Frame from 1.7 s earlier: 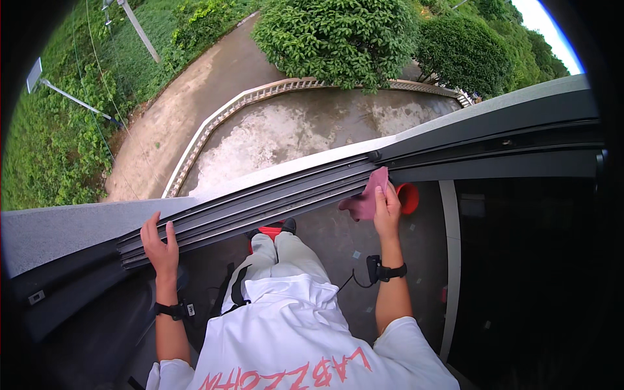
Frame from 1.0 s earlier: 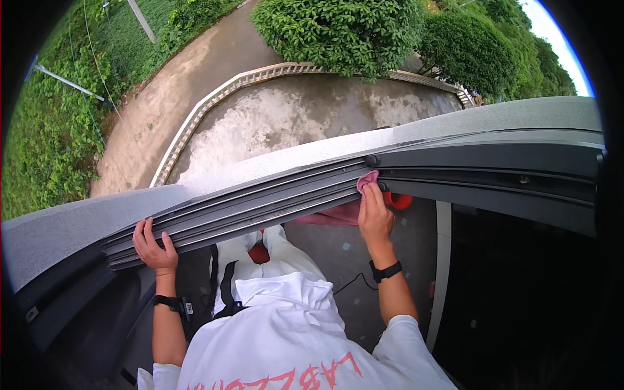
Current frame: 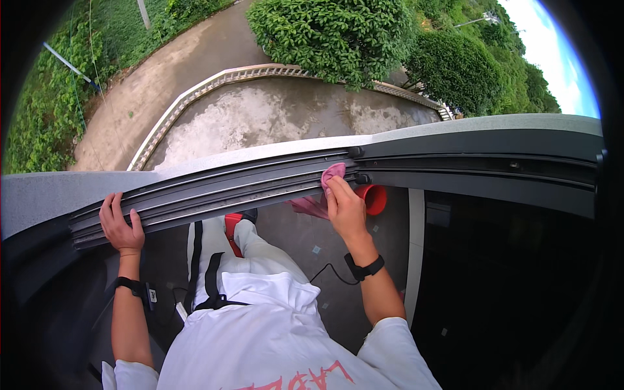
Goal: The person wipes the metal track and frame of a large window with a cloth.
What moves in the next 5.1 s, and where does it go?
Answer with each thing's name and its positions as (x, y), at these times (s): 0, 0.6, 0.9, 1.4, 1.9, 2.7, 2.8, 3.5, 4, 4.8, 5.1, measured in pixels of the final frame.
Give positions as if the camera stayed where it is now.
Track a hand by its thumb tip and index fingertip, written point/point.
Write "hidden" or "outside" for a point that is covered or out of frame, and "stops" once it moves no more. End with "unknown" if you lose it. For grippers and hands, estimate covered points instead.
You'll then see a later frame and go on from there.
pink cleaning cloth: (324, 190) (305, 186) (314, 196) (316, 207) (307, 216) (296, 199) (292, 195) (288, 192) (278, 175) (301, 189) (279, 193)
left hand: (130, 211)/(118, 192) (127, 200)/(116, 188) (245, 204)/(245, 184) (294, 184)/(310, 178) (285, 220)/(317, 215) (306, 184)/(309, 174) (310, 182)/(313, 171) (321, 173)/(326, 168) (328, 170)/(324, 169) (310, 180)/(328, 165) (291, 183)/(305, 171)
right hand: (332, 191)/(331, 182) (308, 188)/(307, 181) (338, 184)/(330, 177) (353, 207)/(348, 207) (309, 221)/(317, 208) (327, 239)/(328, 228) (329, 240)/(329, 231) (274, 297)/(272, 297) (298, 279)/(294, 277) (285, 283)/(280, 283) (288, 285)/(285, 285)

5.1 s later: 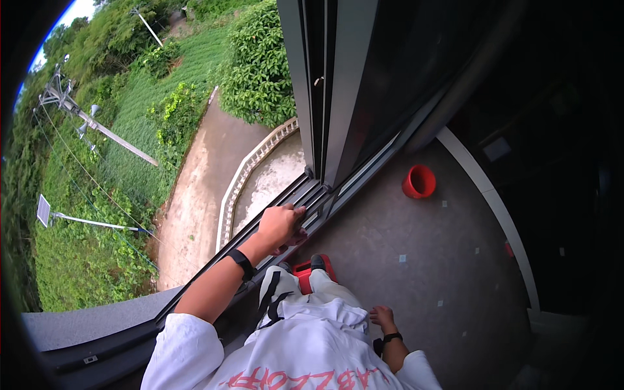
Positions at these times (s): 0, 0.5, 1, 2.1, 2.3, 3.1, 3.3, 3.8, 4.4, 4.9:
pink cleaning cloth: (294, 238) (296, 238) (285, 244) (240, 274) (257, 263) (202, 305) (220, 295) (266, 254) (244, 280) (246, 277)
left hand: (298, 225)/(304, 209) (290, 227)/(299, 218) (282, 237)/(287, 228) (255, 272)/(260, 259) (291, 239)/(292, 232) (233, 297)/(234, 287) (255, 278)/(257, 267) (297, 236)/(298, 234) (273, 263)/(277, 252) (274, 260)/(278, 253)

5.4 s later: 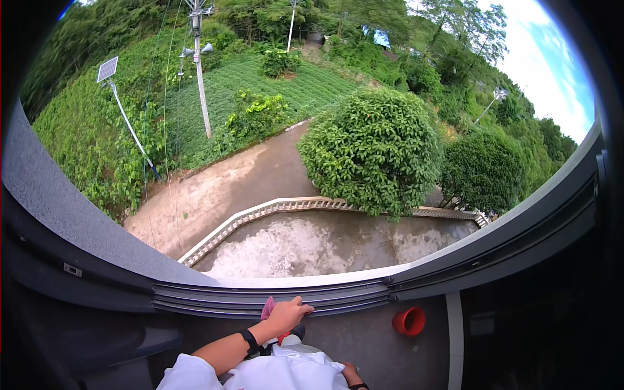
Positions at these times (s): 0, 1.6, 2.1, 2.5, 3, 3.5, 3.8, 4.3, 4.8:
pink cleaning cloth: (268, 309) (209, 310) (195, 320) (191, 291) (222, 255) (294, 295) (294, 303) (301, 312) (303, 339)
left hand: (305, 315)/(311, 311) (218, 319)/(226, 310) (187, 309)/(186, 307) (192, 270)/(195, 252) (218, 234)/(227, 236) (290, 292)/(298, 292) (279, 292)/(287, 288) (278, 314)/(286, 290) (271, 346)/(280, 343)
right hand: (338, 363)/(337, 363) (344, 362)/(343, 363) (343, 369)/(339, 371) (347, 356)/(344, 357) (338, 342)/(336, 344) (309, 303)/(301, 290) (316, 302)/(307, 298) (336, 312)/(331, 294) (337, 338)/(326, 339)

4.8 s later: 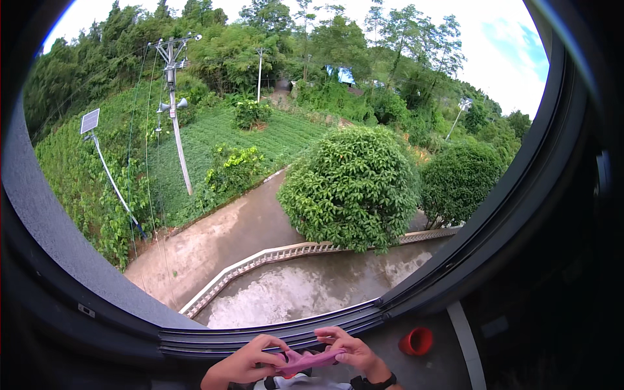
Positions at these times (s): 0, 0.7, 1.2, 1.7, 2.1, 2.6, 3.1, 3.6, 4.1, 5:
pink cleaning cloth: (306, 362) (311, 340) (294, 353) (277, 357) (263, 359) (229, 358) (225, 364) (208, 351) (207, 355) (198, 360)
left hand: (277, 372)/(286, 368) (193, 342)/(190, 337) (185, 356)/(181, 350) (197, 353)/(201, 358) (208, 350)/(207, 355) (206, 350)/(208, 355) (200, 350)/(209, 356) (198, 349)/(202, 351) (200, 344)/(201, 346) (176, 350)/(185, 346)
right hand: (337, 356)/(328, 359) (313, 345)/(307, 332) (291, 349)/(279, 344) (253, 352)/(243, 346) (250, 348)/(244, 345) (232, 352)/(214, 345) (215, 348)/(206, 347) (189, 343)/(189, 340) (178, 341)/(176, 340) (188, 352)/(178, 349)

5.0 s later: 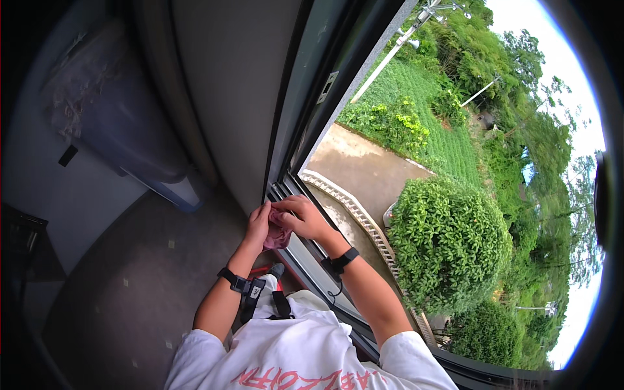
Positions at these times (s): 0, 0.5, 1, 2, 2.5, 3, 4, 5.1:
pink cleaning cloth: (277, 230) (246, 244) (230, 258) (233, 251) (240, 253) (230, 255) (275, 249) (279, 242)
left hand: (267, 200)/(276, 206) (234, 222)/(242, 228) (208, 234)/(219, 236) (213, 226)/(223, 232) (214, 224)/(222, 230) (213, 226)/(221, 232) (282, 227)/(284, 240) (285, 222)/(281, 236)
right hand: (285, 218)/(277, 205) (283, 195)/(276, 187) (277, 192)/(276, 192) (267, 185)/(267, 187) (270, 184)/(274, 183) (401, 210)/(399, 211) (328, 207)/(324, 200) (271, 193)/(271, 195)

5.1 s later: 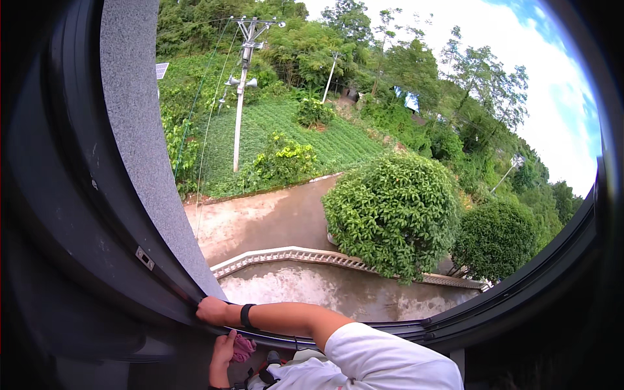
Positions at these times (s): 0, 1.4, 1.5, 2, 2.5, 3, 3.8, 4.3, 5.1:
pink cleaning cloth: (242, 347) (245, 344) (247, 344) (239, 344) (237, 353) (220, 373) (231, 367) (215, 359) (215, 355)
left hand: (233, 330)/(240, 341) (229, 322)/(238, 331) (228, 322)/(237, 332) (227, 323)/(235, 332) (215, 338)/(225, 343) (131, 389)/(142, 385) outside/(135, 387) (142, 388)/(149, 380) (174, 374)/(182, 374)
right hand: (205, 317)/(206, 317) (268, 265)/(270, 265) (292, 260)/(292, 263) (328, 266)/(331, 267) (267, 294)/(267, 294) (236, 378)/(235, 373) (244, 364)/(255, 357) (232, 329)/(236, 336) (231, 326)/(228, 306)

